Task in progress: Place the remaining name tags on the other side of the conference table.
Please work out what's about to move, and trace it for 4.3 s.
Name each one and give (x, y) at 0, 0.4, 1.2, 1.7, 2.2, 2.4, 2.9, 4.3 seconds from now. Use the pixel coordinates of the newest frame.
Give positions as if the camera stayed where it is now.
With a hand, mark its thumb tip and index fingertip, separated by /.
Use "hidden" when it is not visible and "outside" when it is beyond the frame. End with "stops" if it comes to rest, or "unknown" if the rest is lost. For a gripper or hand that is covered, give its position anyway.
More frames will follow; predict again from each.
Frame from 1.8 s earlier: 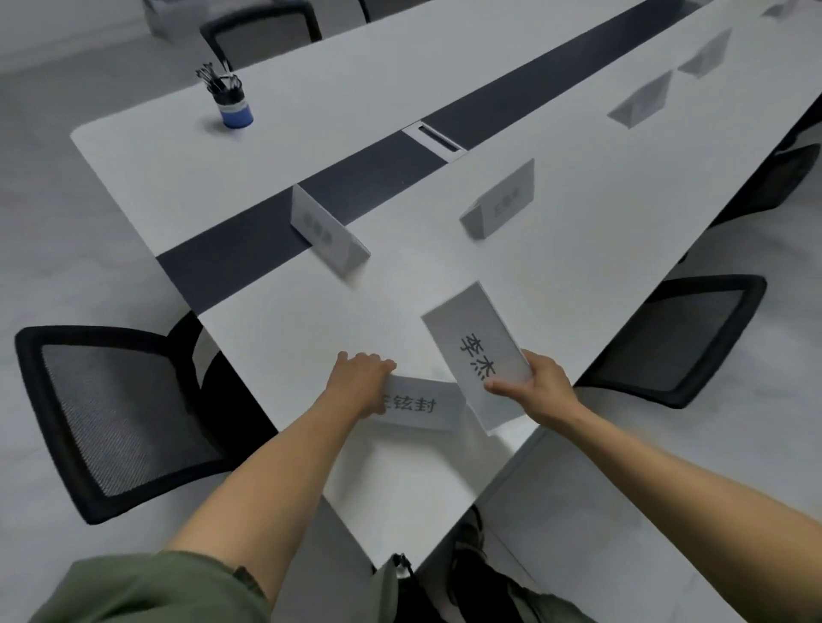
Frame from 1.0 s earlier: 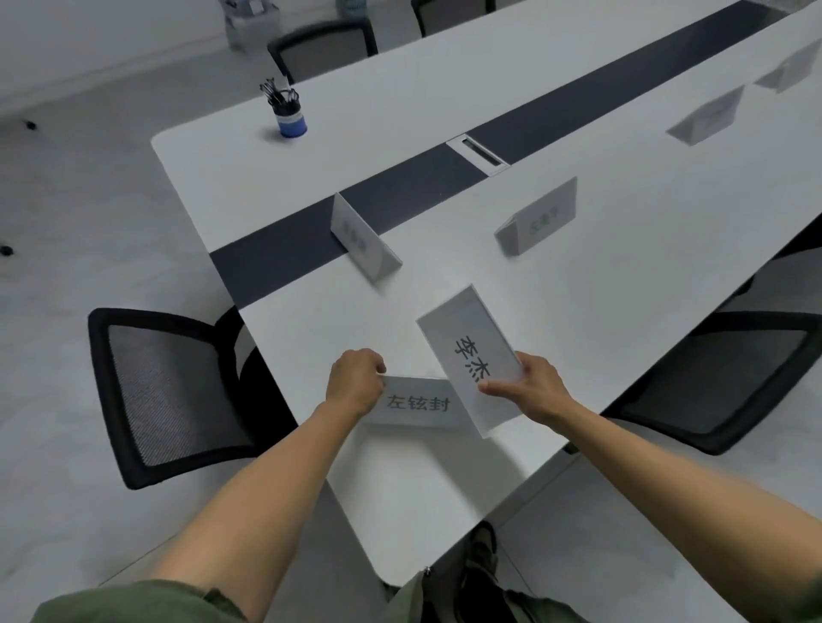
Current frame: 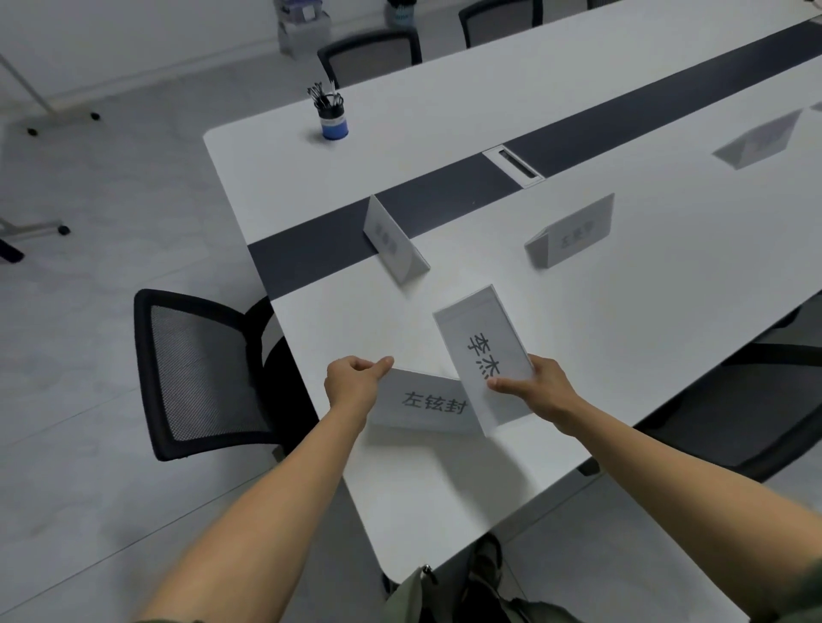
name tag reading 李杰: (485, 358) (490, 352) (244, 324) (6, 355) outside outside outside (277, 11)
name tag reading 左铉封: (428, 401) (428, 401) (143, 388) outside outside outside outside outside
left hand: (389, 357)/(376, 373) (382, 356)/(370, 360) (0, 368)/(11, 366) outside outside outside outside outside
right hand: (489, 382)/(494, 369) (497, 379)/(500, 364) (262, 353)/(272, 329) (14, 376)/(38, 344) outside outside outside/(14, 92) (267, 16)/(280, 15)

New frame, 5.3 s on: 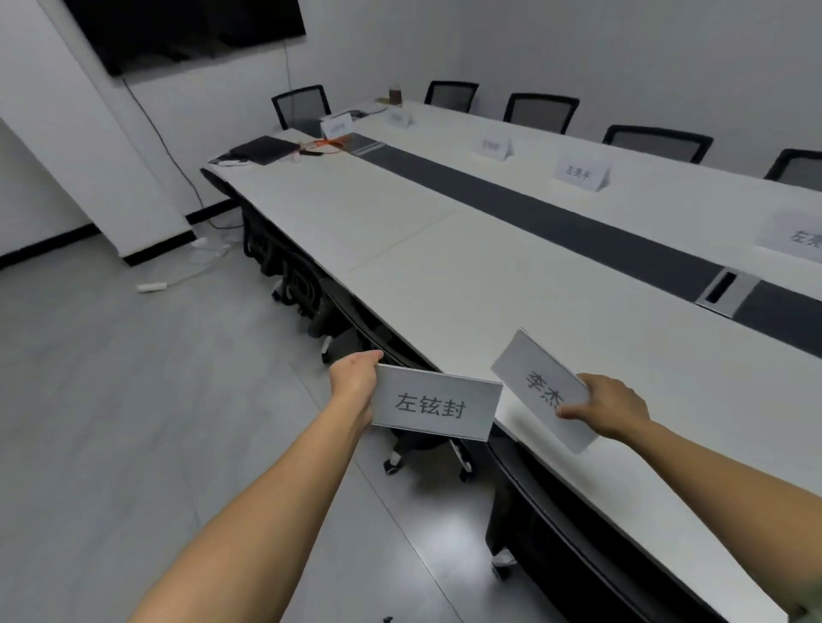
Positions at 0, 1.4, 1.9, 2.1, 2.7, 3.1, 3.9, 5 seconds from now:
name tag reading 李杰: (545, 390) (551, 360) (553, 366) (568, 381) (673, 404) (700, 385) (710, 379) (712, 380)
name tag reading 左铉封: (434, 403) (471, 314) (467, 309) (467, 309) (467, 309) (467, 309) (467, 309) (477, 323)
left hand: (376, 352)/(382, 352) (441, 287)/(440, 285) (523, 284)/(532, 284) (535, 324)/(541, 328) (643, 365)/(643, 366) (672, 350)/(671, 347) (677, 348)/(657, 330) (423, 282)/(423, 280)
right hand: (556, 410)/(562, 393) (549, 351)/(581, 354) (583, 364)/(585, 375) (611, 388)/(613, 397) (752, 418)/(763, 426) (776, 395)/(782, 399) (765, 393)/(807, 390) (498, 304)/(523, 309)

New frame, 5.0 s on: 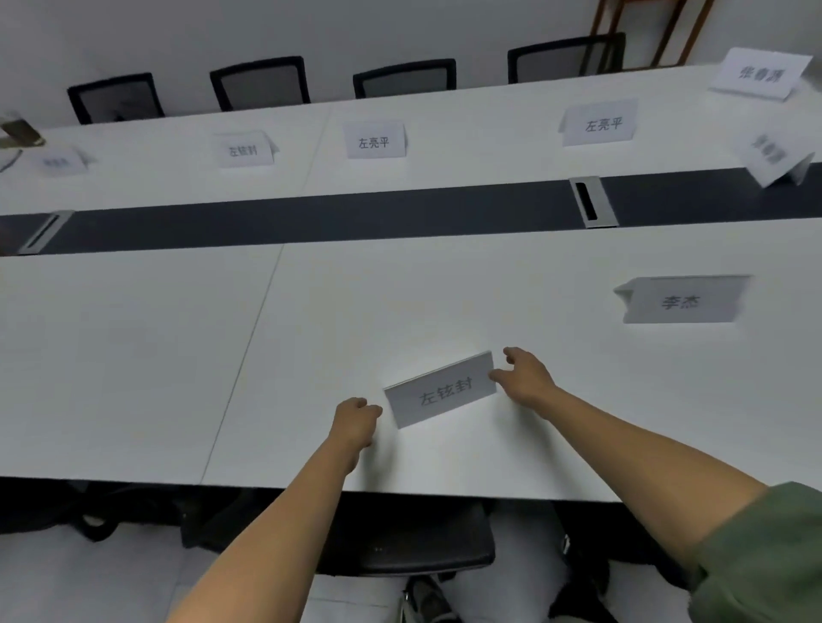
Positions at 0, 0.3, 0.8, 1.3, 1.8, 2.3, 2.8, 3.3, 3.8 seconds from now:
name tag reading 左铉封: (442, 389) (443, 391) (414, 335) (397, 309) (384, 301) (399, 305) (399, 295) stops
left hand: (375, 412)/(360, 403) (386, 399)/(373, 394) (366, 323)/(367, 320) (349, 291)/(340, 293) (334, 284)/(334, 276) (345, 285)/(347, 281) (345, 277)/(355, 275) (488, 359)/(497, 349) outside
right hand: (489, 371)/(506, 351) (479, 369)/(495, 355) (454, 311)/(456, 311) (429, 287)/(429, 289) (408, 284)/(408, 278) (415, 285)/(427, 278) (445, 295)/(457, 294) (624, 423)/(636, 408) outside

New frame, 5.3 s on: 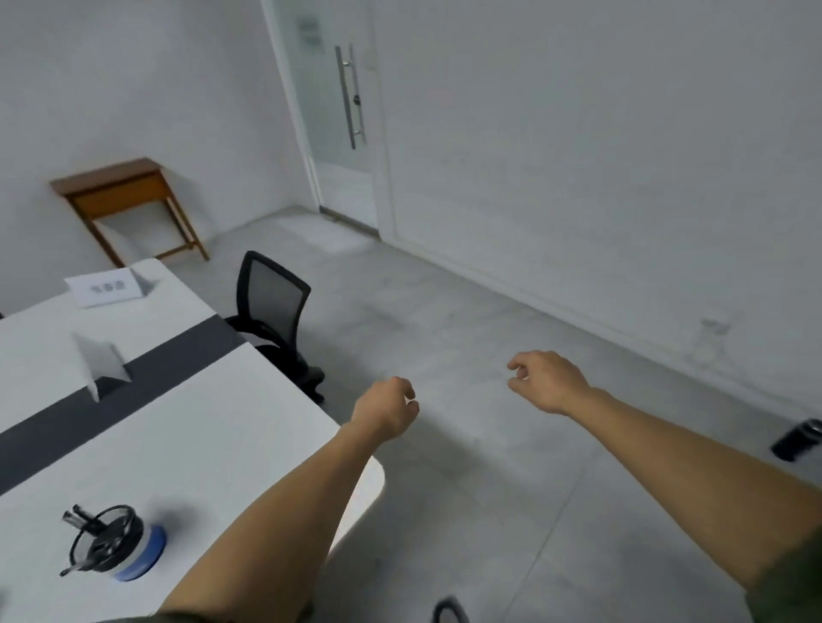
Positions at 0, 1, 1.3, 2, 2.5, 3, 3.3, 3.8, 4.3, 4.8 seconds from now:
name tag reading 张春源: (98, 365) (98, 365) (98, 365) (98, 365) (98, 365) (97, 365) (90, 383) (76, 393) (73, 397) (69, 398)
left hand: (413, 401)/(411, 396) (315, 267)/(312, 273) (273, 289)/(268, 295) (167, 315)/(170, 321) (112, 344)/(108, 357) (100, 365)/(95, 357) (89, 377)/(88, 380) (78, 386)/(75, 389) (72, 389)/(67, 396) (88, 391)/(82, 406)
right hand: (509, 378)/(509, 365) (344, 234)/(339, 234) (296, 250)/(290, 252) (177, 274)/(170, 279) (111, 309)/(104, 313) (79, 337)/(76, 341) (72, 349)/(66, 355) (58, 360)/(37, 363) (59, 363)/(36, 366) (79, 344)/(56, 344)

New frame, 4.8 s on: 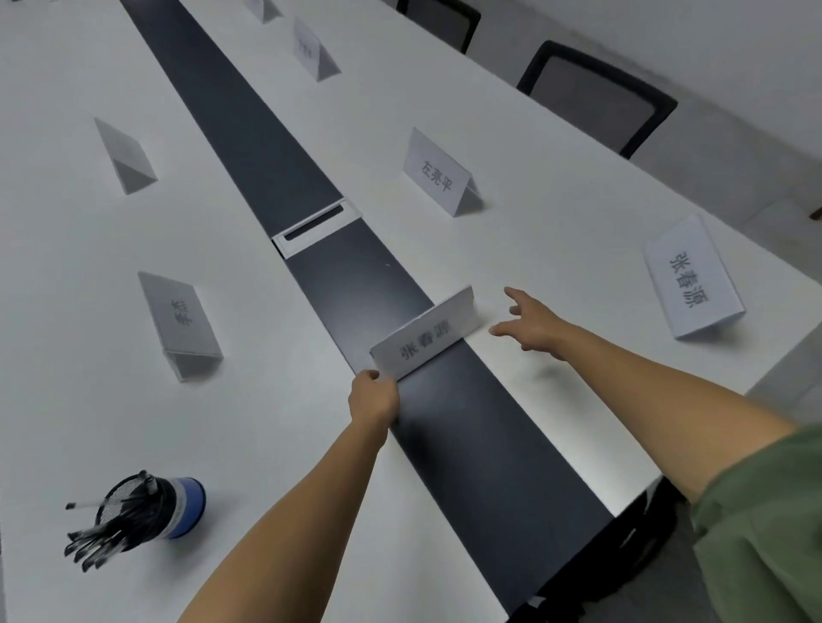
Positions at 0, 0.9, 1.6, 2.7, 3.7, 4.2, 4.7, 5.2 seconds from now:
name tag reading 张春源: (692, 277) (692, 277) (692, 277) (694, 276) (697, 326) (666, 370) (782, 473) outside
name tag reading 李利春: hidden hidden hidden hidden (699, 263) (708, 273) (767, 285) outside
left hand: (388, 381)/(380, 374) outside outside (737, 297)/(740, 302) (757, 346)/(754, 339) (708, 404)/(707, 399) outside unknown
right hand: (491, 327)/(506, 288) outside outside (713, 209)/(691, 210) (668, 223)/(630, 213) (668, 231)/(661, 234) (696, 226)/(701, 236) outside

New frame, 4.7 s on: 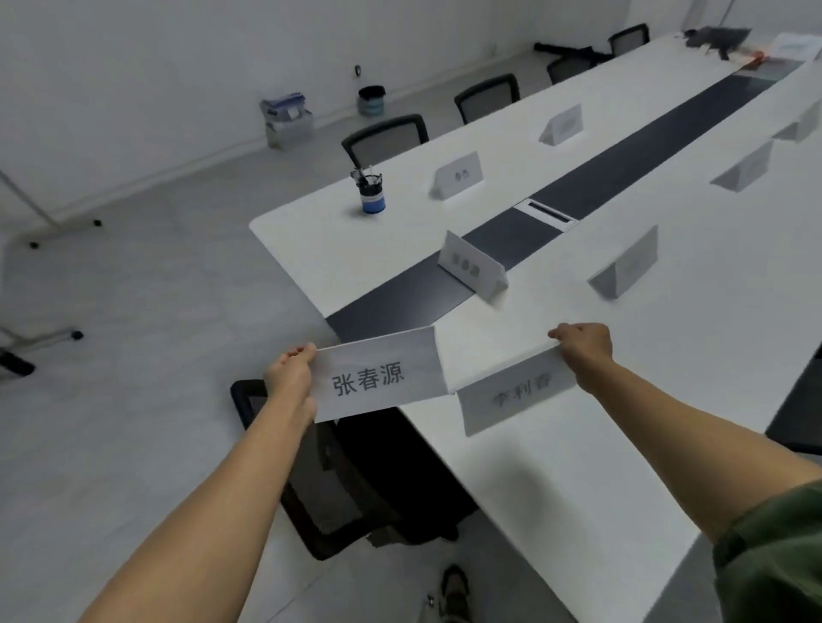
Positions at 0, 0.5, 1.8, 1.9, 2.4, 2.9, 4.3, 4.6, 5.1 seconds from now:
name tag reading 张春源: (376, 374) (124, 455) (18, 254) (34, 231) (121, 154) (202, 105) (407, 46) (442, 34) (490, 22)
name tag reading 李利春: (518, 389) (279, 399) (106, 218) (114, 200) (175, 143) (242, 96) (420, 43) (456, 37) (504, 26)
left hand: (317, 348)/(312, 350) (1, 457)/outside outside outside (84, 130)/(80, 130) (178, 82)/(174, 82) (401, 27)/(400, 25) (440, 16)/(438, 15) (489, 5)/(487, 4)
right hand: (555, 330)/(550, 339) (305, 328)/(306, 338) (124, 180)/(120, 184) (134, 167)/(130, 171) (201, 122)/(200, 126) (266, 83)/(263, 85) (439, 35)/(436, 35) (472, 27)/(469, 30) (521, 17)/(518, 19)

